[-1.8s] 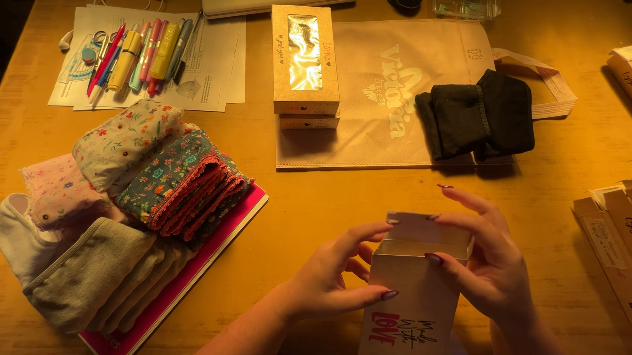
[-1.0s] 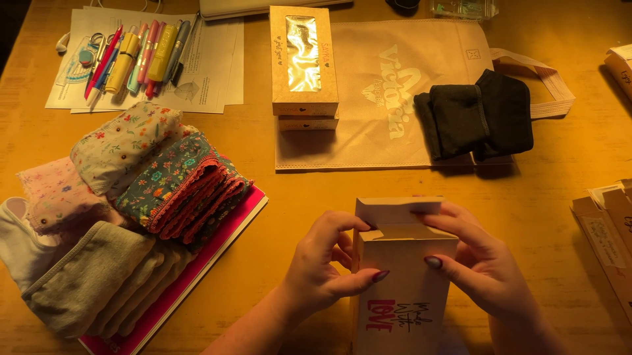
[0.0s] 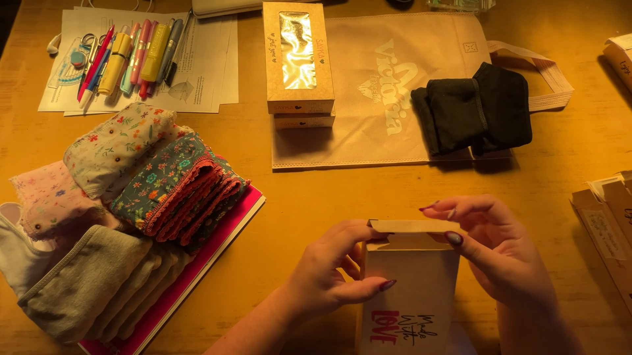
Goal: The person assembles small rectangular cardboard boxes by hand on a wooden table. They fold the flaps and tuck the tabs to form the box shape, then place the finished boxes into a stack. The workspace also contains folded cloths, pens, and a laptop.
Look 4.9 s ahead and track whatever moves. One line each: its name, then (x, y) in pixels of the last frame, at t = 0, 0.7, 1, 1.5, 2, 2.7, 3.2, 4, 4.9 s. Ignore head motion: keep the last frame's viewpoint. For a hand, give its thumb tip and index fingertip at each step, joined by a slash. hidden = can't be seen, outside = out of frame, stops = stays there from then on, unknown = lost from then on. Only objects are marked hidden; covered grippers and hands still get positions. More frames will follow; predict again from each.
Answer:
kraft cardboard box with window: (410, 294) (395, 294) (389, 296) (391, 297) (389, 300) (380, 298) (375, 292) stops
left hand: (385, 284)/(384, 239) (375, 263)/(373, 221) (373, 258)/(373, 224) (369, 261)/(384, 241) (380, 270)/(387, 249) (359, 248)/(357, 244) (348, 236)/(357, 222) (345, 234)/(350, 230) (357, 240)/(356, 242)
right hand: (452, 239)/(456, 220) (448, 246)/(424, 233) (443, 251)/(417, 229) (438, 252)/(414, 236) (430, 253)/(404, 241) (406, 287)/(393, 225) (413, 259)/(404, 217) (404, 271)/(408, 232) (410, 265)/(410, 243)

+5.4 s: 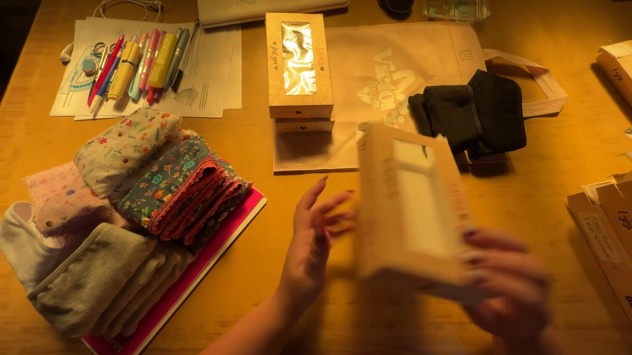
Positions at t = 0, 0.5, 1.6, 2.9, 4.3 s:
kraft cardboard box with window: (413, 212) (400, 210) (415, 270) (433, 278) (443, 264)
left hand: (319, 232)/(323, 186) (366, 248)/(357, 192) (375, 296)/(376, 295) (374, 312)/(367, 255) (374, 292)/(391, 275)
right hand: (456, 289)/(479, 281) (443, 254)/(476, 193) (442, 289)/(431, 248) (499, 332)/(467, 243) (482, 308)/(475, 262)

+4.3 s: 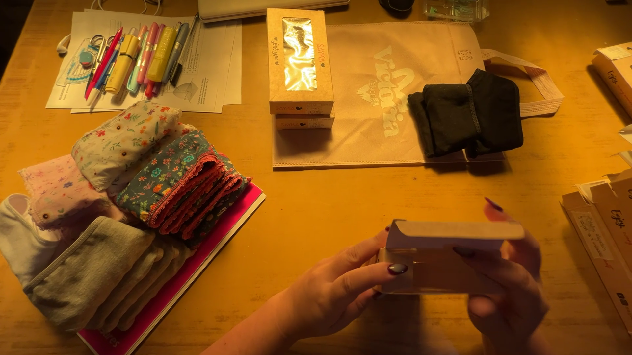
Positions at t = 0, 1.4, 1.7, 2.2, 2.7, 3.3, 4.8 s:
kraft cardboard box with window: (442, 259) (435, 273) (432, 276) (434, 278) (432, 277) (433, 268) (294, 31)
left hand: (374, 287)/(391, 270) (376, 286)/(394, 285) (375, 285)/(392, 283) (381, 290)/(394, 284) (378, 288)/(392, 288) (380, 279)/(400, 280) (375, 251)/(364, 251)
right hand: (480, 303)/(474, 258) (510, 312)/(487, 291) (515, 309)/(486, 295) (532, 314)/(489, 298) (533, 308)/(490, 296) (537, 306)/(483, 291) (318, 41)/(334, 56)

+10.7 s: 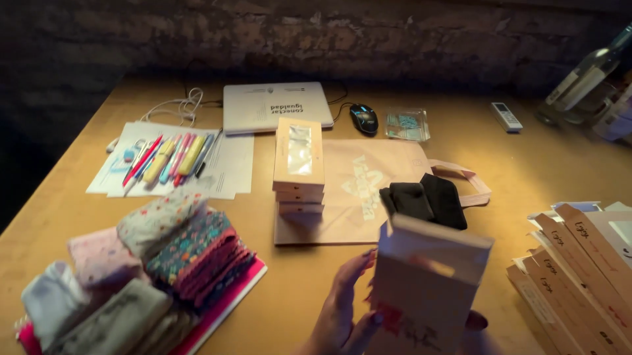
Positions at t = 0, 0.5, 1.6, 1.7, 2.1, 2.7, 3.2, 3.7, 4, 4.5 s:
kraft cardboard box with window: (427, 291) (437, 332) (434, 337) (433, 335) (402, 305) (397, 332) (412, 321) (437, 333) (435, 333) (428, 324)
left hand: (375, 311)/(366, 259) outside/(388, 339) outside/(384, 336) (387, 353)/(382, 339) (392, 350)/(379, 312) (361, 336)/(351, 321) outside/(357, 328) outside/(369, 342) outside/(399, 349) outside/(401, 343)

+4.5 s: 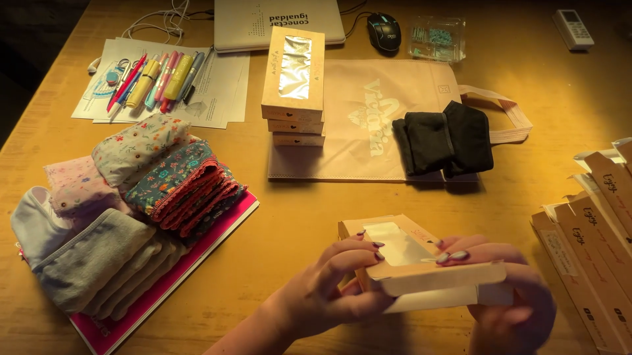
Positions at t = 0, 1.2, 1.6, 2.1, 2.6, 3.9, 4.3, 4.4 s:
kraft cardboard box with window: (417, 261) (406, 254) (388, 258) (376, 252) (373, 256) (403, 251) (401, 254) (402, 260)
left hand: (384, 295)/(383, 282) (357, 272)/(366, 258) (358, 274)/(354, 249) (358, 267)/(357, 248) (348, 263)/(353, 259) (367, 285)/(377, 278) (360, 280)/(356, 275) (357, 279)/(356, 275)
right hand: (514, 313)/(481, 275) (450, 290)/(479, 257) (444, 282)/(457, 249) (411, 275)/(419, 242) (408, 284)/(426, 248) (468, 313)/(510, 291) (458, 284)/(452, 287) (463, 286)/(453, 285)

